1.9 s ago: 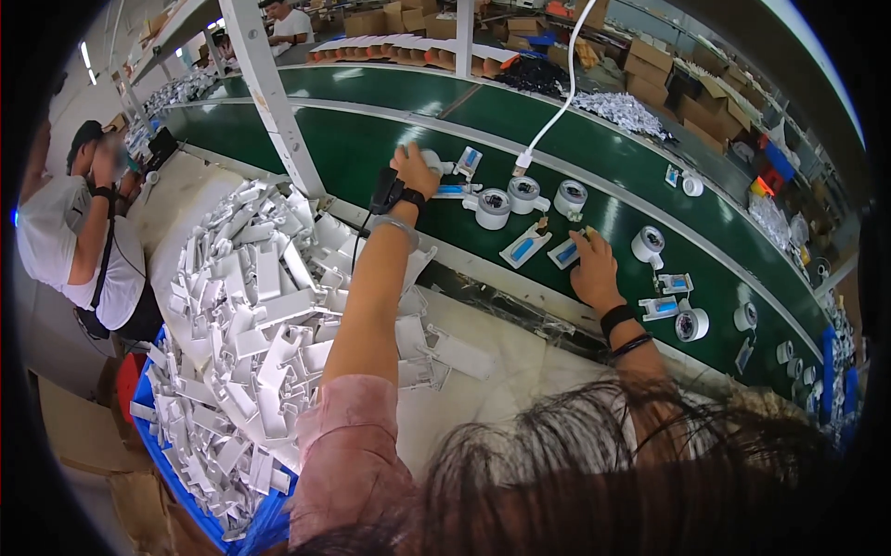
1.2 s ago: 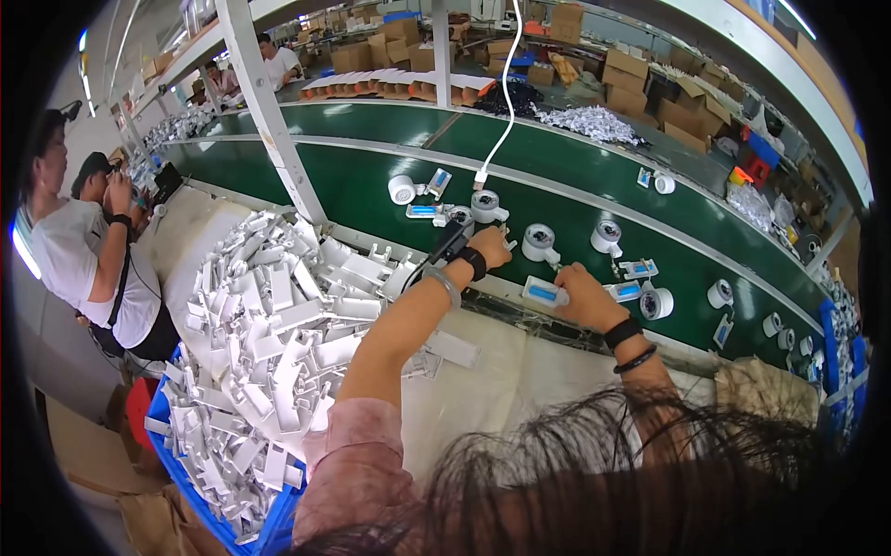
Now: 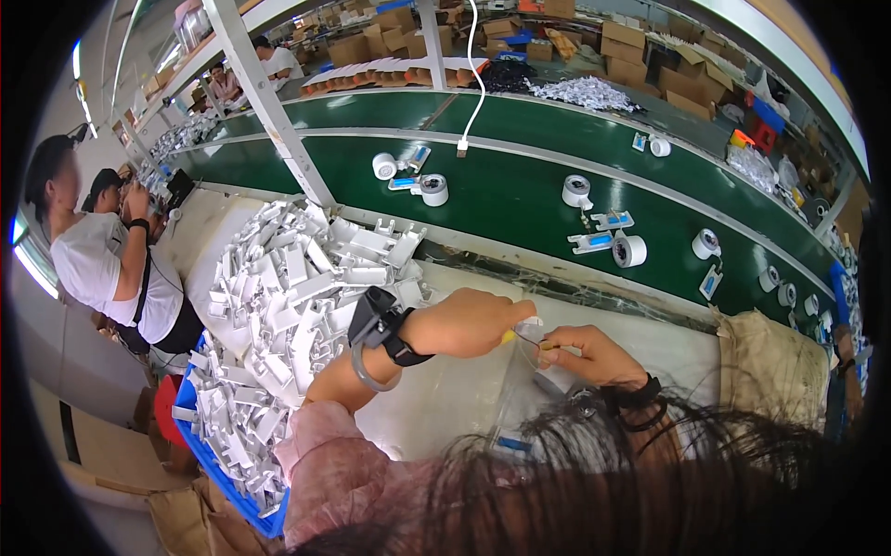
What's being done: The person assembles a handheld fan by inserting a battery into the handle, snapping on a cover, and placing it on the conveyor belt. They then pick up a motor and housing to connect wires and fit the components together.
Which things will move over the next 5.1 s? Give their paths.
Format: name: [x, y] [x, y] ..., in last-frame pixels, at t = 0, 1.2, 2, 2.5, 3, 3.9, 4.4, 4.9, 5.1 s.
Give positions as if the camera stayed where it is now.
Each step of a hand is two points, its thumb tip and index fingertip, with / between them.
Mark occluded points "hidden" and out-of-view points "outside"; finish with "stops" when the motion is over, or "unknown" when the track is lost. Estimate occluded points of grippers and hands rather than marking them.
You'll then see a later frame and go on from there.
white fan head with wired battery handle: [543, 354] [502, 295] [504, 298] [500, 296] [502, 297] [500, 296] [507, 301] [504, 298] [500, 297]
left hand: [504, 336]/[524, 311] [533, 327]/[541, 304] [539, 339]/[547, 311] [541, 337]/[548, 306] [542, 338]/[545, 304] [543, 336]/[547, 305] [545, 337]/[551, 317] stops
right hand: [549, 358]/[537, 355] [556, 327]/[557, 322] [558, 332]/[558, 325] [557, 332]/[561, 323] [561, 332]/[562, 325] [560, 336]/[561, 327] stops

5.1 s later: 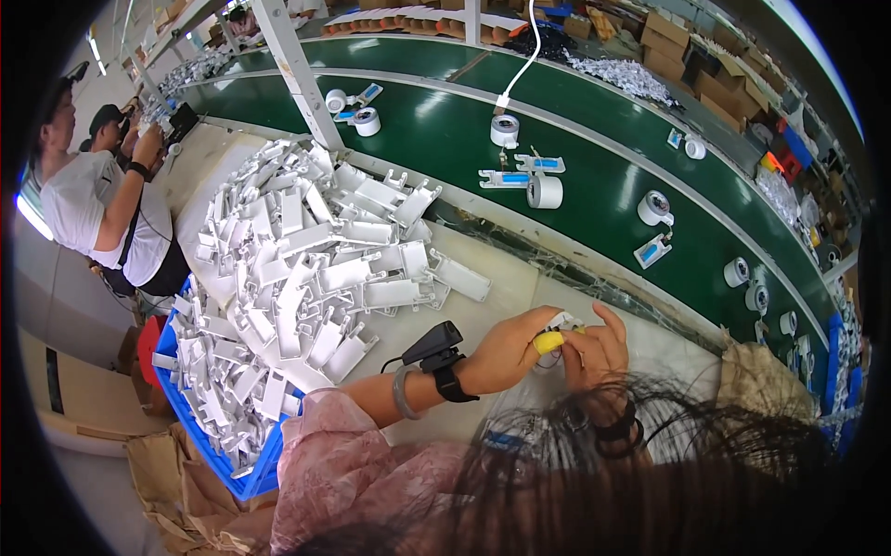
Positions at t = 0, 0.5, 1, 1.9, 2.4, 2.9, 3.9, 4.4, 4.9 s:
white fan head with wired battery handle: [558, 331] [567, 303] [456, 110] stops
white fan head with wired battery handle: [505, 132] [505, 132] [488, 126] hidden hidden hidden hidden hidden hidden
white fan head with wired battery handle: [542, 192] [542, 192] [518, 180] [647, 267] [636, 265] [642, 306] [646, 400] stops
white fan head with wired battery handle: [654, 210] [654, 210] [654, 210] [654, 210] [614, 190] [671, 287] [691, 346] [697, 372] [697, 372]
white fan head with wired battery handle: [735, 272] [735, 272] [735, 272] [735, 272] [735, 272] [735, 272] [685, 235] [679, 236] [640, 333]
white fan head with wired battery handle: [756, 297] [756, 297] [756, 297] [756, 297] [756, 297] [756, 297] [756, 297] [696, 298] [692, 342]
left hand: [550, 338]/[561, 315] [522, 244]/[531, 235] [496, 157]/[483, 138] [618, 381]/[628, 380] [599, 234]/[615, 210] [647, 320]/[655, 313] [553, 349]/[564, 345] [554, 355]/[566, 351] [560, 349]/[570, 346]
right hand: [564, 342]/[567, 334] [561, 313]/[568, 291] [554, 318]/[556, 304] [637, 302]/[643, 292] [648, 310]/[657, 300] [631, 323]/[641, 306] [665, 245]/[682, 222] [679, 275]/[682, 267] [651, 352]/[657, 350]

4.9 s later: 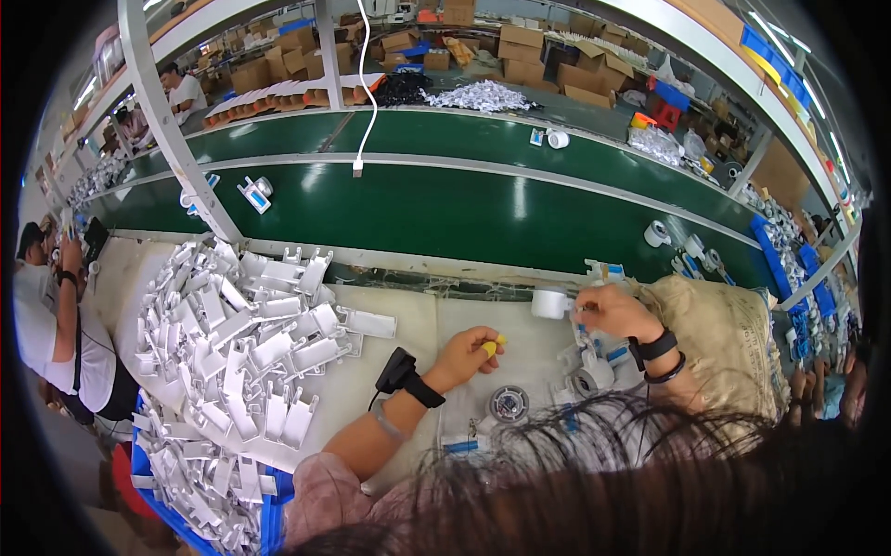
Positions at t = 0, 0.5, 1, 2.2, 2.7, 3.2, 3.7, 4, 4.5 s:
white fan head with wired battery handle: [590, 375] [590, 375] [590, 375] [499, 370] stops
white fan head with wired battery handle: [554, 306] [496, 309] [507, 313] [535, 299] [517, 352] [567, 346] [576, 370] [560, 338] [544, 314]
left hand: [494, 351]/[502, 345] [518, 370]/[512, 320] [485, 331]/[488, 319] [497, 370]/[504, 351] [485, 345]/[486, 318] [520, 329]/[526, 316] [512, 331]/[525, 314] [515, 323]/[521, 309] [525, 326]/[527, 303]
right hand: [576, 320]/[581, 316] [539, 310]/[527, 306] [537, 318]/[526, 309] [541, 310]/[538, 302] [524, 335]/[515, 329] [543, 339]/[544, 312] [549, 376]/[545, 372] [551, 330]/[554, 322] [550, 333]/[553, 325]

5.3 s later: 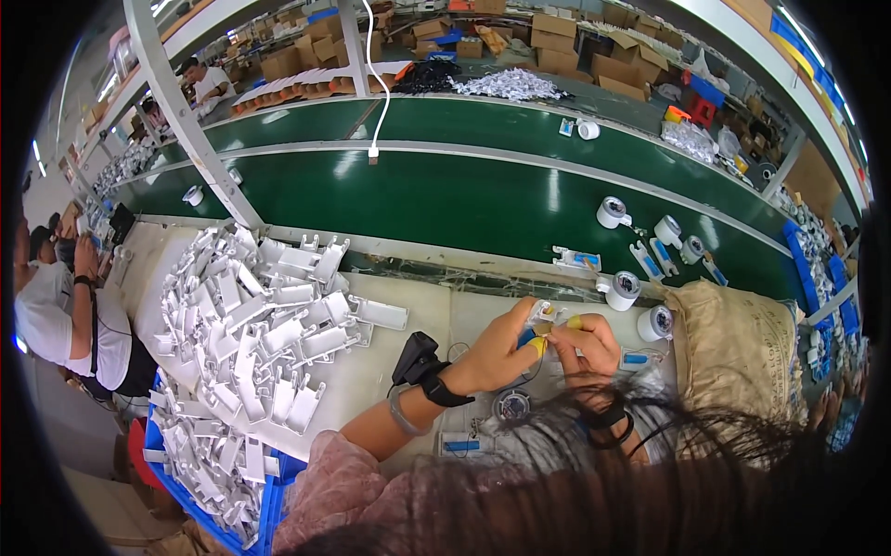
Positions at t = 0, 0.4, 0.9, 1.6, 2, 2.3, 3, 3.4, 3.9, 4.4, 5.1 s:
white fan head with wired battery handle: [540, 327] [539, 327] [537, 328] [533, 328] [483, 267] [420, 184] stops
white fan head with wired battery handle: [620, 288] [620, 288] [620, 288] [620, 288] [620, 288] [612, 279] [568, 331] [546, 315] [540, 309] [542, 303] [551, 308]
left hand: [541, 345]/[547, 308] [540, 344]/[546, 308] [547, 350]/[552, 321] [539, 331]/[541, 313] [464, 239]/[478, 244] [479, 260]/[488, 258] [544, 345]/[560, 302] [536, 307]/[538, 287] [525, 290]/[544, 283] [540, 308]/[549, 289] [542, 326]/[555, 298]
right hand: [553, 341]/[556, 332] [554, 341]/[556, 333] [553, 340]/[561, 331] [554, 337]/[557, 330] [554, 289]/[558, 272] [594, 300]/[603, 284] [587, 294]/[583, 296] [554, 324]/[555, 321] [566, 304]/[575, 290] [565, 311]/[567, 298] [561, 320]/[566, 313]

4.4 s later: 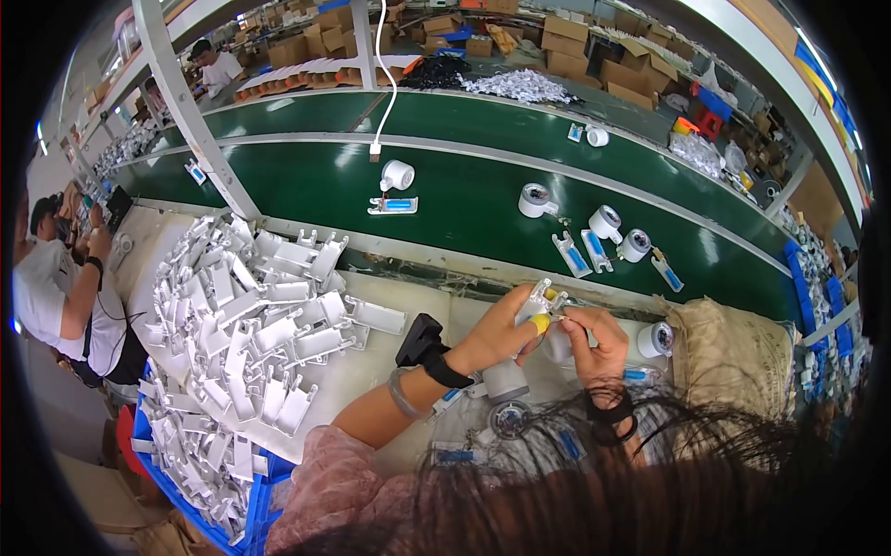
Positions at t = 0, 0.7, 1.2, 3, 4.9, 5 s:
white fan head with wired battery handle: [546, 317] [555, 323] [556, 323] [342, 201] stops
white fan head with wired battery handle: [535, 200] [535, 200] [535, 200] [473, 226] [514, 308] [514, 307]
left hand: [543, 321]/[552, 301] [543, 339]/[558, 311] [555, 342]/[561, 302] [491, 271]/[498, 268] [527, 299]/[537, 284] [526, 298]/[536, 283]
right hand: [568, 325]/[571, 312] [563, 334]/[569, 328] [566, 334]/[572, 329] [498, 271]/[516, 250] [554, 317]/[559, 313] [555, 317]/[558, 312]

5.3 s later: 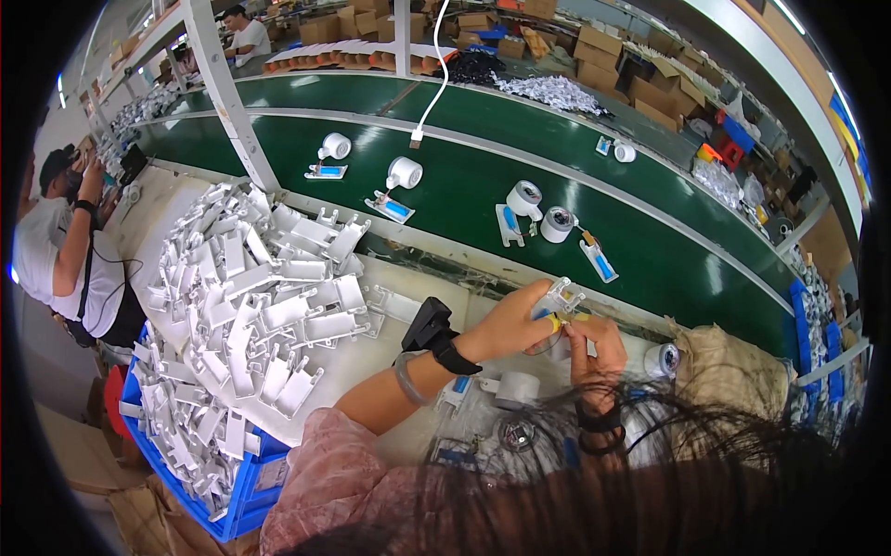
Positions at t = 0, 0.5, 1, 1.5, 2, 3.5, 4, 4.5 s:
white fan head with wired battery handle: [558, 309] [570, 320] [570, 319] [570, 317] [570, 318] [580, 280] [566, 208] [566, 208]
white fan head with wired battery handle: [558, 225] [558, 225] [558, 225] [558, 225] [558, 225] [558, 225] [446, 190] [406, 272]
left hand: [553, 324]/[565, 302] [560, 334]/[575, 304] [564, 333]/[574, 309] [563, 326]/[568, 307] [568, 329]/[577, 308] [516, 268]/[522, 249] [481, 243]/[473, 220] [503, 254]/[486, 212]
right hand: [572, 328]/[577, 324] [576, 331]/[583, 326] [577, 332]/[583, 325] [575, 331]/[582, 325] [576, 334]/[582, 327] [604, 261]/[607, 252] [454, 222]/[451, 212] [504, 229]/[499, 226]

